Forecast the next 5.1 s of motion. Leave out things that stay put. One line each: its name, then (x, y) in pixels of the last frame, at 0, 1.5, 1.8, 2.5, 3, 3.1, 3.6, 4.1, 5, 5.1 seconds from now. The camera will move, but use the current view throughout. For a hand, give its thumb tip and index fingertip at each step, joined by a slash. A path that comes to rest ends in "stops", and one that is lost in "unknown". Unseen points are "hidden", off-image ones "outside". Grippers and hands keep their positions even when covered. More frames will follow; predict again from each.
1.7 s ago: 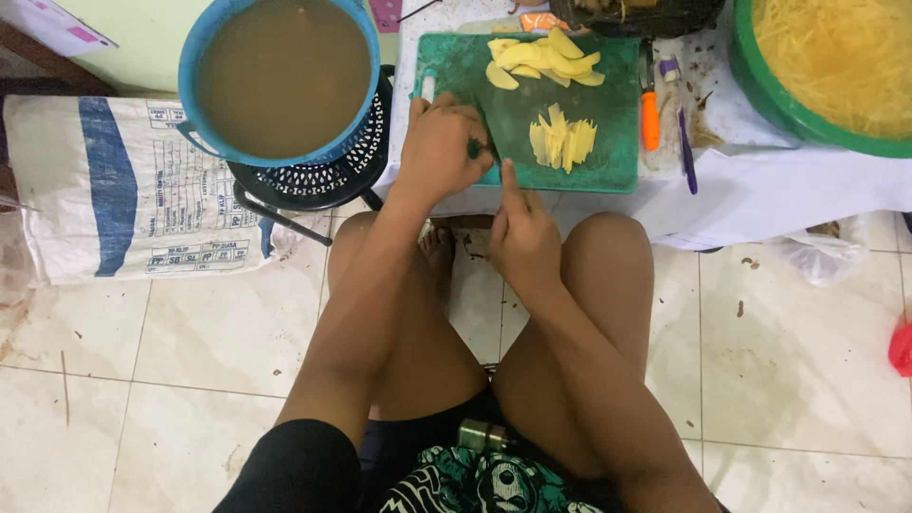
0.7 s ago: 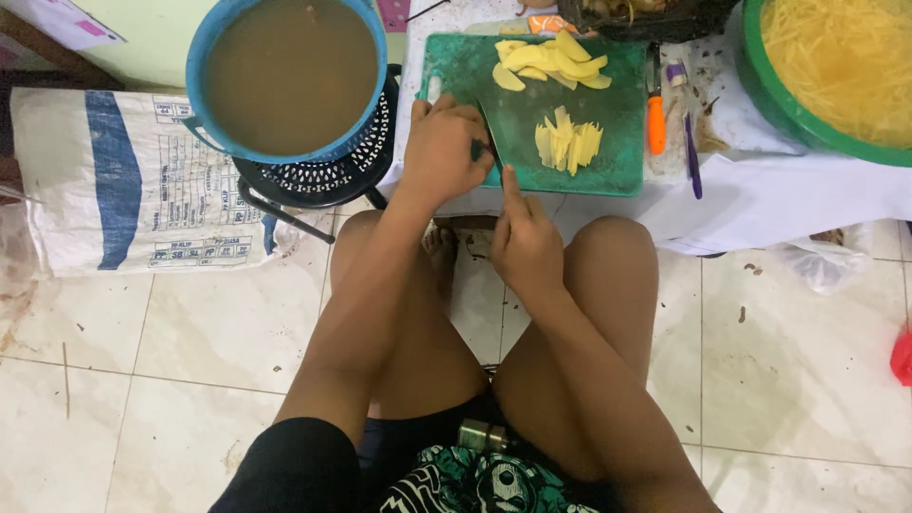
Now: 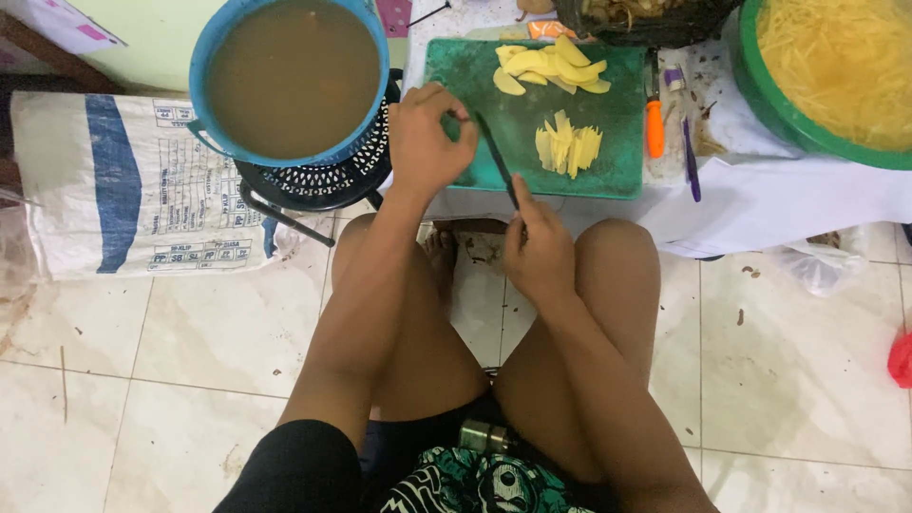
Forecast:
kitchen knife with black handle: (504, 171) (553, 161) (568, 154) (576, 158) (572, 157) (558, 162) (519, 184) (513, 170) (497, 150) (497, 150)
left hand: (463, 125)/(462, 121) (520, 113)/(530, 86) (506, 90)/(503, 60) (498, 59)/(504, 51) (490, 136)/(498, 102) (488, 143)/(491, 122) (487, 139)/(488, 132) (489, 156)/(487, 155) (482, 153)/(484, 150) (480, 152)/(483, 149)
right hand: (519, 220)/(519, 177) (551, 211)/(565, 169) (575, 208)/(587, 166) (593, 211)/(594, 169) (593, 204)/(592, 166) (579, 207)/(584, 172) (535, 230)/(533, 185) (532, 225)/(520, 178) (512, 208)/(505, 160) (512, 209)/(506, 157)

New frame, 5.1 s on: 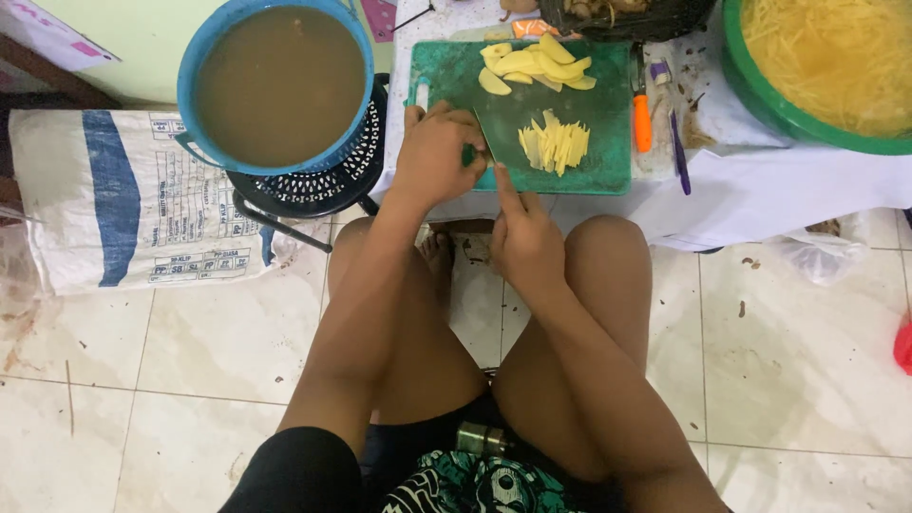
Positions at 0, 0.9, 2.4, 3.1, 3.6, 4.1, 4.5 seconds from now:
kitchen knife with black handle: (492, 155) (497, 167) (491, 160) (496, 173) (488, 160) (498, 168) (495, 175)
right hand: (509, 214)/(501, 162) (518, 223)/(504, 178) (505, 210)/(497, 161) (510, 228)/(501, 183) (499, 214)/(495, 164) (511, 223)/(506, 180) (506, 228)/(500, 183)

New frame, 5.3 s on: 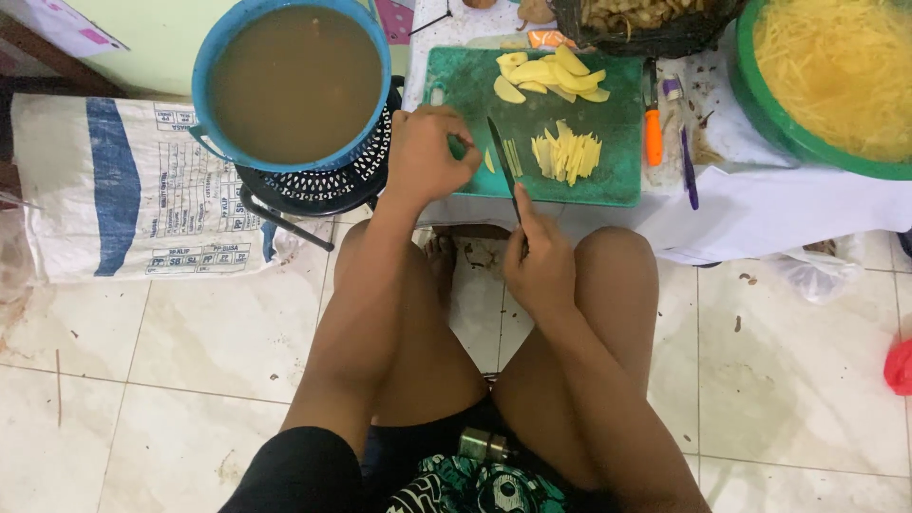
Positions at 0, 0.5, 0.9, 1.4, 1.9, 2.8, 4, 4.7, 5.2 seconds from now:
kitchen knife with black handle: (509, 177) (500, 183) (499, 181) (498, 178) (515, 173) (546, 167) (544, 172) (538, 152) (525, 152)
pale yellow potato slice: (509, 91) (509, 91) (509, 91) (509, 91) (509, 91) (509, 91) (510, 94) (492, 83) (490, 83)
left hand: (470, 153)/(470, 153) (471, 165)/(471, 162) (476, 163)/(476, 160) (479, 165)/(477, 161) (479, 165)/(480, 164) (510, 154)/(521, 143) (498, 108)/(504, 100) (507, 109)/(510, 97) (503, 105)/(507, 92)
right hand: (523, 227)/(518, 183) (515, 231)/(506, 188) (513, 234)/(505, 188) (511, 227)/(504, 183) (526, 222)/(522, 179) (555, 223)/(544, 179) (551, 213)/(564, 180) (546, 191)/(548, 157) (537, 187)/(540, 157)

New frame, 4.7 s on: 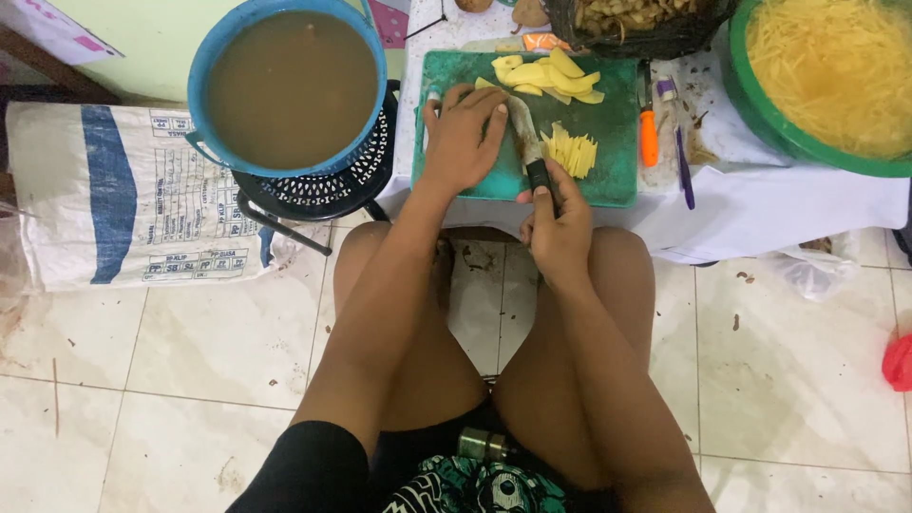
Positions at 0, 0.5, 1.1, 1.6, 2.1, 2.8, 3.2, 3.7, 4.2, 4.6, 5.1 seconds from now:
kitchen knife with black handle: (533, 154) (521, 154) (510, 213) (536, 175) (492, 171) (489, 170) (485, 162) (500, 166) (486, 167) (482, 154) (485, 164)
pale yellow potato slice: (487, 87) (485, 87) (479, 152) (478, 146) (480, 149) (478, 146) (478, 146) (477, 146) hidden hidden hidden
left hand: (503, 113)/(505, 101) (498, 108)/(502, 96) (469, 118)/(462, 168) (461, 148)/(474, 140) (471, 150)/(476, 148) (464, 151)/(466, 154) stops
right hand: (541, 193)/(543, 160) (533, 189)/(535, 159) (540, 246)/(530, 217) (551, 213)/(554, 180) (503, 220)/(498, 178) (500, 230)/(498, 183) (492, 218)/(495, 171) (507, 222)/(510, 175) (494, 224)/(495, 177) (488, 210)/(492, 161) (493, 225)/(494, 175)

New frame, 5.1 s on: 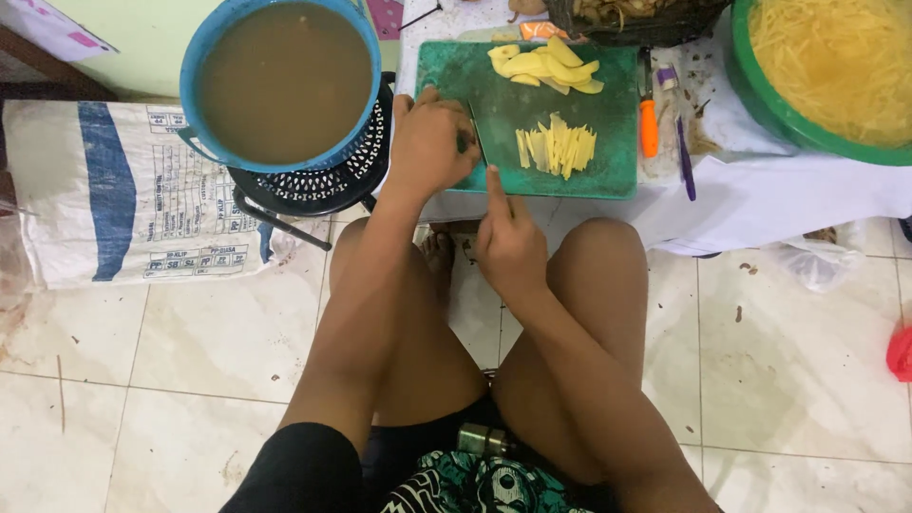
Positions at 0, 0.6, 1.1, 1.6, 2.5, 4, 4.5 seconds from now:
kitchen knife with black handle: (484, 158) (481, 147) (485, 160) (479, 150) (479, 158) (545, 165) (540, 186)
left hand: (467, 146)/(464, 151) (469, 148)/(466, 147) (466, 147)/(462, 150) (467, 146)/(464, 146) (459, 144)/(461, 147) (538, 169)/(540, 159) (551, 166)/(542, 171)
right hand: (494, 220)/(494, 169) (487, 204)/(494, 153) (493, 217)/(495, 171) (482, 211)/(487, 161) (482, 216)/(488, 167) (547, 222)/(536, 183) (540, 228)/(533, 196)

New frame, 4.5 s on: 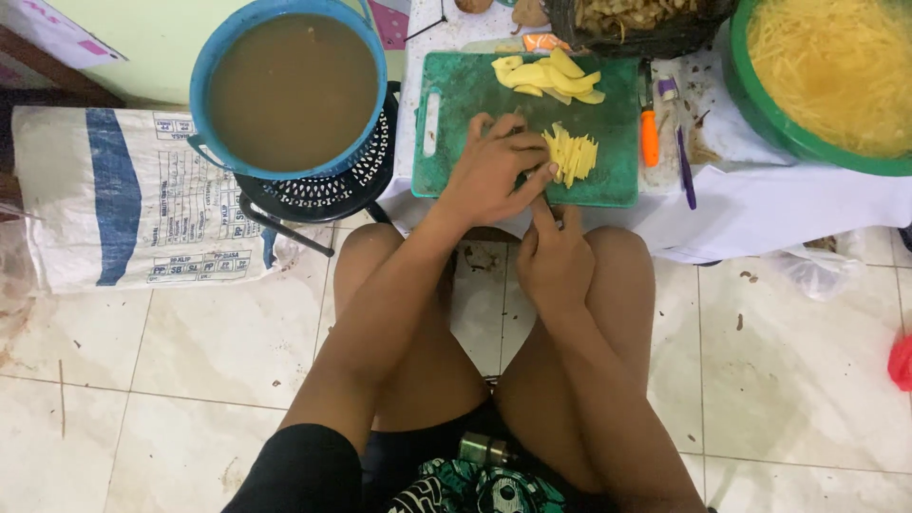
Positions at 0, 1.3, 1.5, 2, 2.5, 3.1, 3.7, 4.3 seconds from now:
kitchen knife with black handle: (540, 185) (551, 162) (553, 161) (526, 144) (537, 146) (514, 171) (507, 181) (503, 175)
pale yellow potato slice: hidden hidden hidden (507, 63) (495, 84) (477, 161) (487, 157) hidden
left hand: (551, 165)/(542, 171) (506, 83)/(518, 73) (501, 84)/(513, 70) (487, 91)/(499, 58) (471, 89)/(485, 79) (472, 137)/(481, 130) (476, 175)/(474, 168) (482, 172)/(481, 167)
right hand: (540, 228)/(533, 196) (560, 204)/(567, 171) (561, 203)/(569, 170) (532, 188)/(537, 149) (543, 184)/(552, 148) (527, 209)/(529, 172) (520, 219)/(515, 180) (521, 219)/(509, 181)

